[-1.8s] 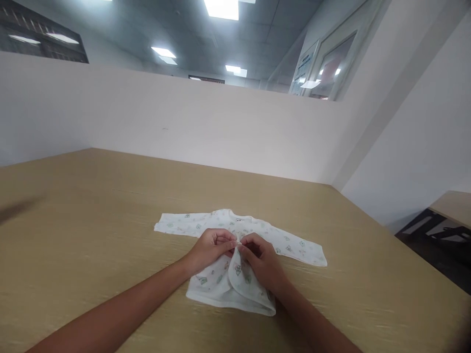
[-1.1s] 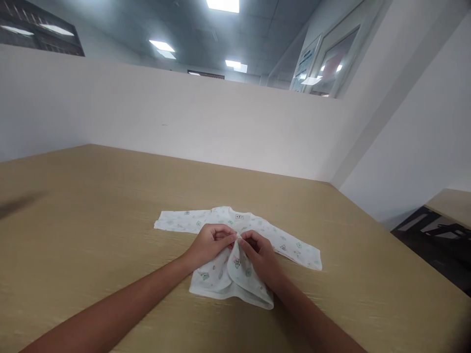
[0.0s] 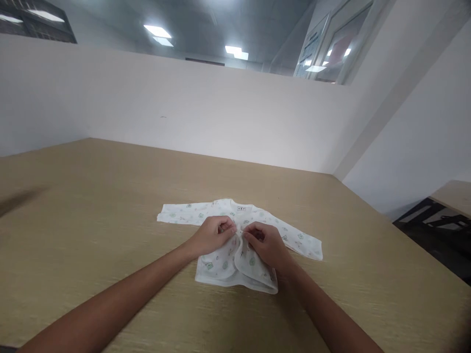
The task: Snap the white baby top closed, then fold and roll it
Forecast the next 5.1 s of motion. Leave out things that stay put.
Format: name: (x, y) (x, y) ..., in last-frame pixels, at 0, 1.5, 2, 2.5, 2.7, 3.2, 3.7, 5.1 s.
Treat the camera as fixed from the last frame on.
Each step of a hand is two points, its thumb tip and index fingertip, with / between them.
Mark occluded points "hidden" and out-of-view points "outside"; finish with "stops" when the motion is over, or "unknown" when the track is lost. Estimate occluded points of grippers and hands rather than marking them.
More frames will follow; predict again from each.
white patterned baby top: (238, 245) (233, 246) (246, 216) (238, 222) (243, 218) (247, 180) (235, 266) (237, 239)
left hand: (236, 229)/(233, 234) (209, 208)/(200, 207) (186, 178)/(165, 189) (180, 174)/(166, 183) (185, 171)/(181, 176) (184, 154)/(171, 161) (159, 252)/(151, 257) (185, 209)/(180, 202)
right hand: (245, 233)/(243, 235) (277, 216)/(278, 218) (314, 194)/(308, 199) (319, 195)/(327, 212) (309, 186)/(321, 206) (318, 175)/(327, 193) (322, 272)/(335, 288) (310, 243)/(317, 244)

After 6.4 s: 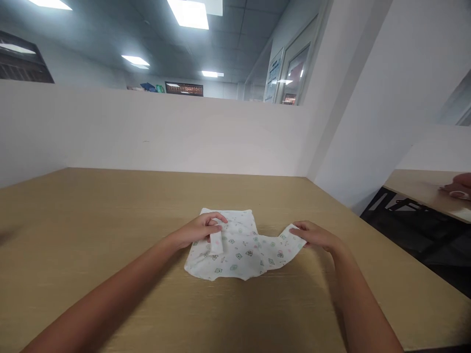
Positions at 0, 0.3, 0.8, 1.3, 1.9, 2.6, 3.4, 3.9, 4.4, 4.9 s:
left hand: (223, 227)/(225, 223) (233, 232)/(233, 226) (221, 263)/(227, 250) (217, 255)/(216, 253) (217, 255)/(221, 252) (216, 256)/(219, 254) (216, 257)/(219, 254) (217, 256)/(219, 254) (219, 255)/(220, 254) (199, 224)/(202, 224)
right hand: (288, 231)/(297, 236) (277, 225)/(283, 232) (264, 217)/(267, 224) (225, 242)/(223, 240) (225, 254)/(224, 253) (224, 255)/(226, 254) (223, 253)/(226, 254) (225, 253)/(227, 254) (228, 251)/(226, 253) (243, 229)/(239, 225)

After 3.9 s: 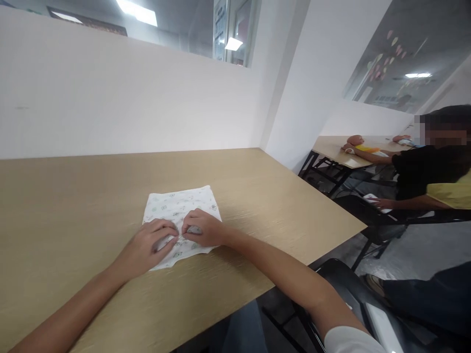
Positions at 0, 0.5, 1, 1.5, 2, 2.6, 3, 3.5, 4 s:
white patterned baby top: (181, 223) (183, 222) (184, 224) (190, 225) (189, 224) (184, 231) (190, 237) (184, 213) (189, 242)
left hand: (176, 239)/(179, 236) (177, 238)/(179, 235) (146, 211)/(152, 210) (160, 197)/(148, 203) (157, 201)/(160, 191) (154, 254)/(151, 249) (173, 229)/(168, 211) (142, 224)/(147, 224) (175, 263)/(172, 234)
right hand: (185, 233)/(187, 234) (187, 231)/(186, 233) (200, 204)/(196, 202) (205, 188)/(214, 191) (201, 191)/(203, 189) (220, 227)/(218, 226) (201, 216)/(200, 200) (214, 211)/(211, 212) (203, 249)/(201, 218)

